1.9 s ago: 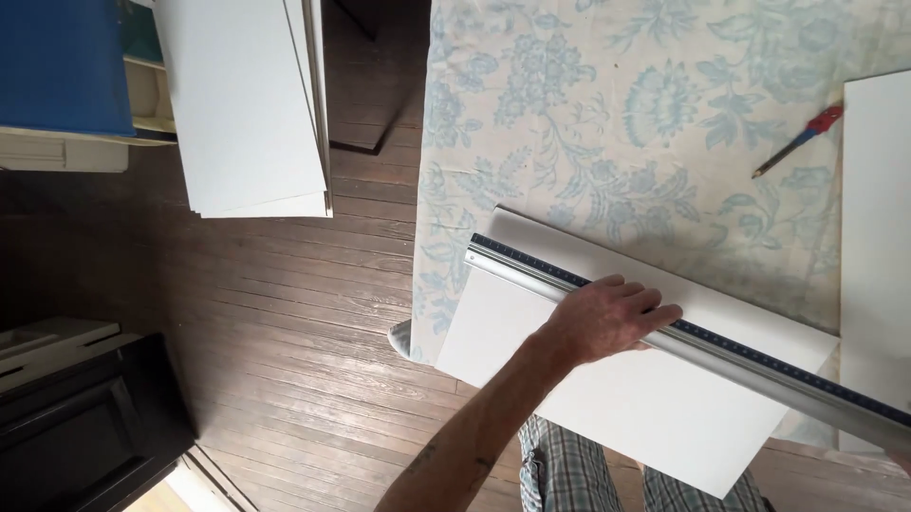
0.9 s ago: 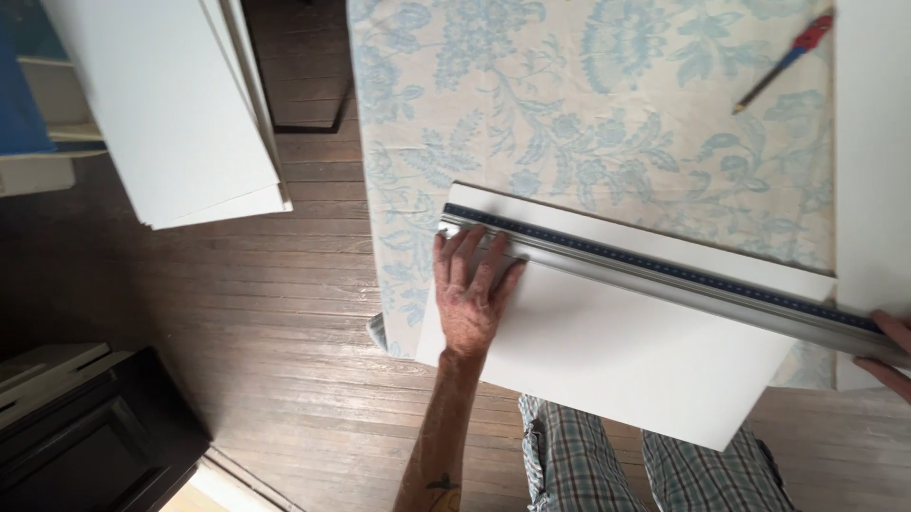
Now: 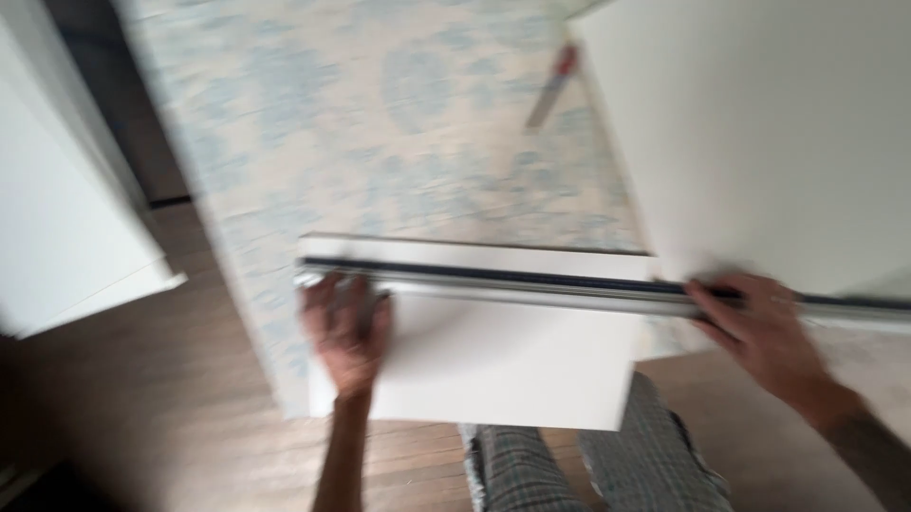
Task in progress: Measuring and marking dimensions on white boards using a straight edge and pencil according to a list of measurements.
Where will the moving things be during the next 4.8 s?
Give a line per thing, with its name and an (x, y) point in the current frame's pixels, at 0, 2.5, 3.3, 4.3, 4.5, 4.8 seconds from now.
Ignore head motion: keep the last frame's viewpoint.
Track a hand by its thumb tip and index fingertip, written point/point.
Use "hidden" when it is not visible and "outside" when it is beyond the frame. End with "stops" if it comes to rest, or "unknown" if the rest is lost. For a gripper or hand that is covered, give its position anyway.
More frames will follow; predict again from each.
long metal straight edge: (605, 293) (543, 185) (552, 159) (380, 123) stops
pencil with red and blue cap: (552, 88) (552, 88) (552, 88) outside (388, 191) (433, 300)
left hand: (387, 297)/(363, 280) (363, 241)/(322, 228) (340, 228)/(295, 211) (363, 247)/(328, 218) (407, 267)/(375, 221) (419, 344)/(414, 322)
right hand: (702, 326)/(694, 287) (741, 173)/(718, 131) (716, 160)/(699, 115) outside (420, 218)/(412, 206) (426, 325)/(427, 325)

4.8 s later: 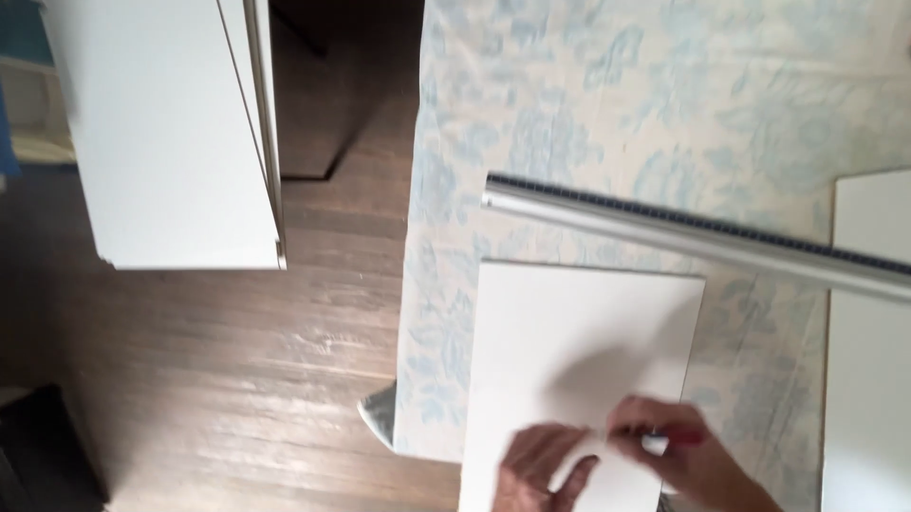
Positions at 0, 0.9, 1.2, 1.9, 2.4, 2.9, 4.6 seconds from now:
narrow rectangular white board: (576, 398) (581, 389) (582, 391) (582, 392) (582, 396) (584, 396) (154, 185)
pencil with red and blue cap: (655, 435) (592, 359) (592, 366) (604, 364) (607, 363) (615, 359) hidden
left hand: (596, 460)/(587, 431) (484, 492)/(464, 469) (484, 493)/(463, 469) (484, 494)/(462, 471) (484, 494)/(462, 471) (486, 496)/(464, 471) (70, 252)/(120, 286)
right hand: (606, 442)/(609, 442) (572, 332)/(573, 337) (574, 340)/(571, 344) (583, 342)/(584, 345) (588, 344)/(585, 344) (595, 338)/(595, 341) outside

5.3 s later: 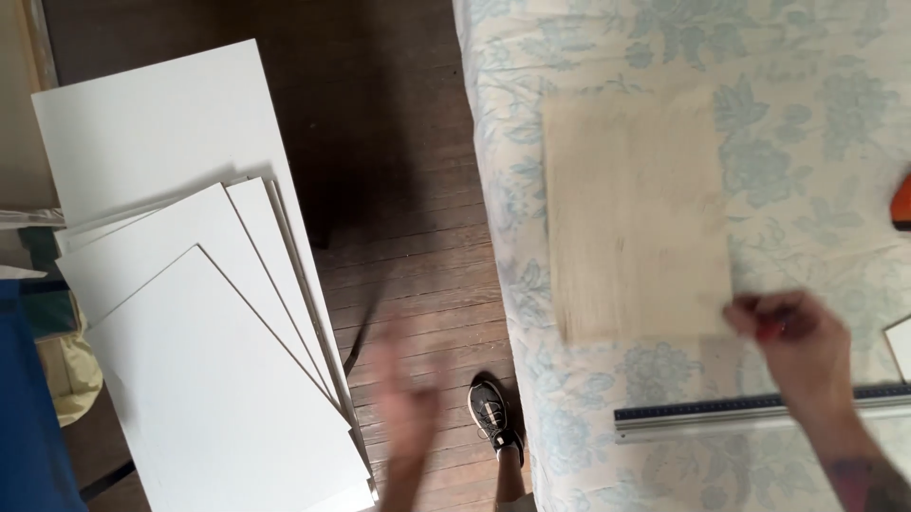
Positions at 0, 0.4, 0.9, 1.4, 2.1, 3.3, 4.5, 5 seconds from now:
long metal straight edge: (762, 414) (762, 414) (762, 414) (762, 414) (762, 414) (762, 414) (893, 442) (845, 422)
pencil with red and blue cap: (770, 327) (836, 318) (600, 207) (596, 206) (777, 210) (795, 269) outside outside
handwritten measurement list: (638, 216) (653, 261) (641, 258) (641, 258) (641, 258) (655, 256) (655, 270) (655, 270)
left hand: (437, 352)/(399, 321) (601, 284)/(588, 249) (600, 280)/(582, 251) (589, 275)/(575, 251) (593, 281)/(563, 253) (599, 344)/(592, 324) (711, 493)/(719, 449) outside/(768, 486)
right hand: (730, 306)/(755, 307) (799, 287)/(754, 300) (574, 228)/(566, 216) (565, 222)/(561, 220) (743, 193)/(733, 192) (762, 255)/(767, 254) outside outside

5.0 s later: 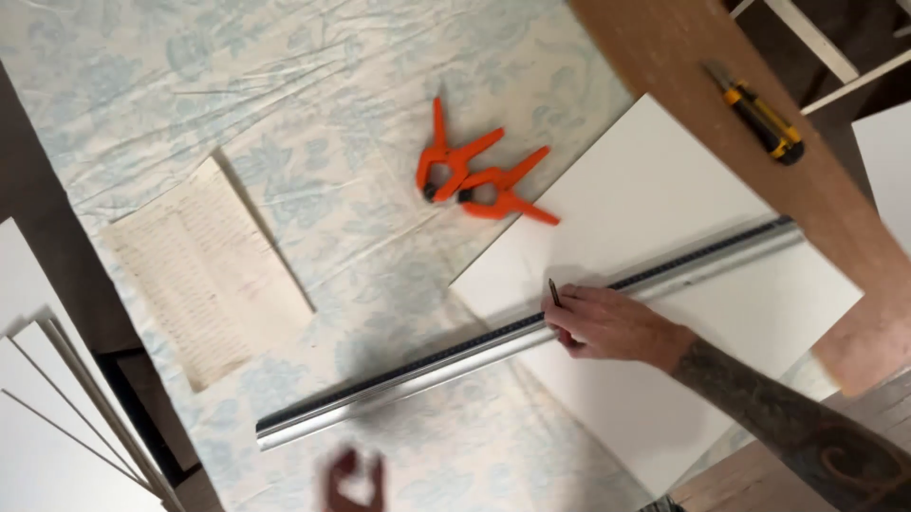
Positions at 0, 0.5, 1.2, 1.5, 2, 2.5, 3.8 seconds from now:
long metal straight edge: (534, 330) (671, 339) (701, 236) (704, 171) (706, 164) (584, 357) (453, 359)
large squarish white board: (658, 292) (658, 292) (654, 254) (652, 263) (656, 298) (462, 493) outside
pencil with red and blue cap: (558, 306) (816, 288) (879, 255) (836, 185) (756, 253) (677, 321) hidden
left hand: (314, 451)/(296, 419) (662, 456)/(632, 455) (683, 424)/(624, 430) (676, 424)/(607, 426) (613, 433)/(596, 447) outside (280, 453)/(232, 455)
right hand: (565, 327)/(550, 311) (785, 344)/(777, 315) (842, 286)/(824, 237) (791, 232)/(814, 201) (795, 261)/(797, 236) (668, 381)/(647, 336) (543, 346)/(530, 310)

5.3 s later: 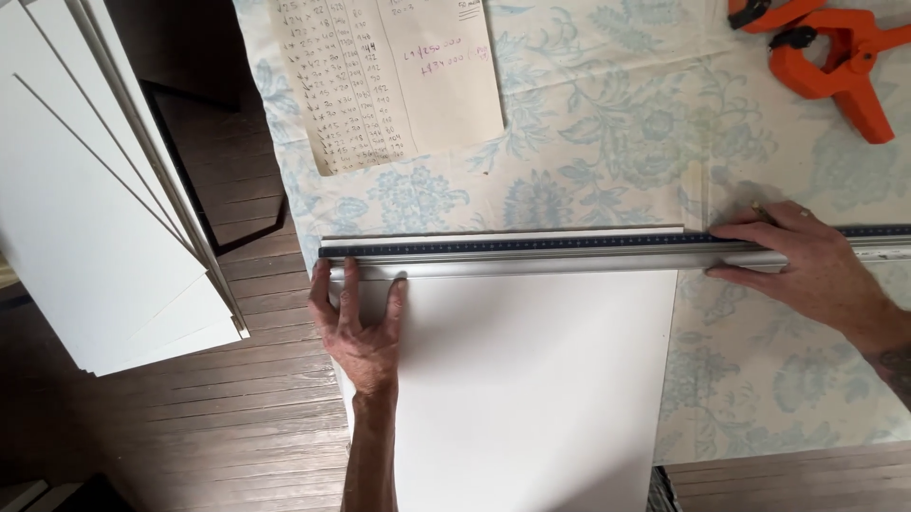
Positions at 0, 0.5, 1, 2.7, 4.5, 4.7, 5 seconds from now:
long metal straight edge: (648, 250) (576, 245) (620, 242) (665, 162) (595, 209) (636, 212) (677, 218)
large squarish white board: (510, 384) (510, 384) (510, 384) (486, 364) (533, 352) stops
pencil with red and blue cap: (766, 216) hidden hidden hidden hidden hidden (780, 173)
left hand: (402, 278)/(351, 261) (404, 279)/(351, 254) (399, 276)/(346, 256) outside (423, 259)/(349, 240) (419, 261)/(341, 253) (416, 264)/(346, 251)

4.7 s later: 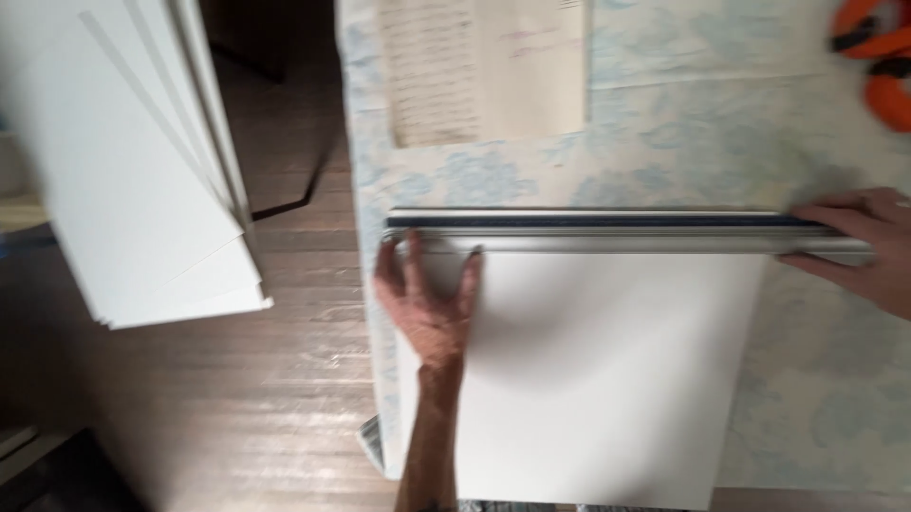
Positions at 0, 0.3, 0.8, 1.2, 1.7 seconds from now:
long metal straight edge: (683, 233) (726, 244) (717, 243) (734, 237) (711, 229)
pencil with red and blue cap: hidden (855, 210) (846, 215) outside outside
left hand: (478, 254)/(409, 236) (478, 256)/(414, 235) (480, 256)/(419, 233) (483, 252)/(425, 232) (484, 259)/(429, 237)
right hand: (788, 253)/(796, 207) (787, 266)/(791, 216) (780, 265)/(788, 217) (860, 270)/(901, 250) outside

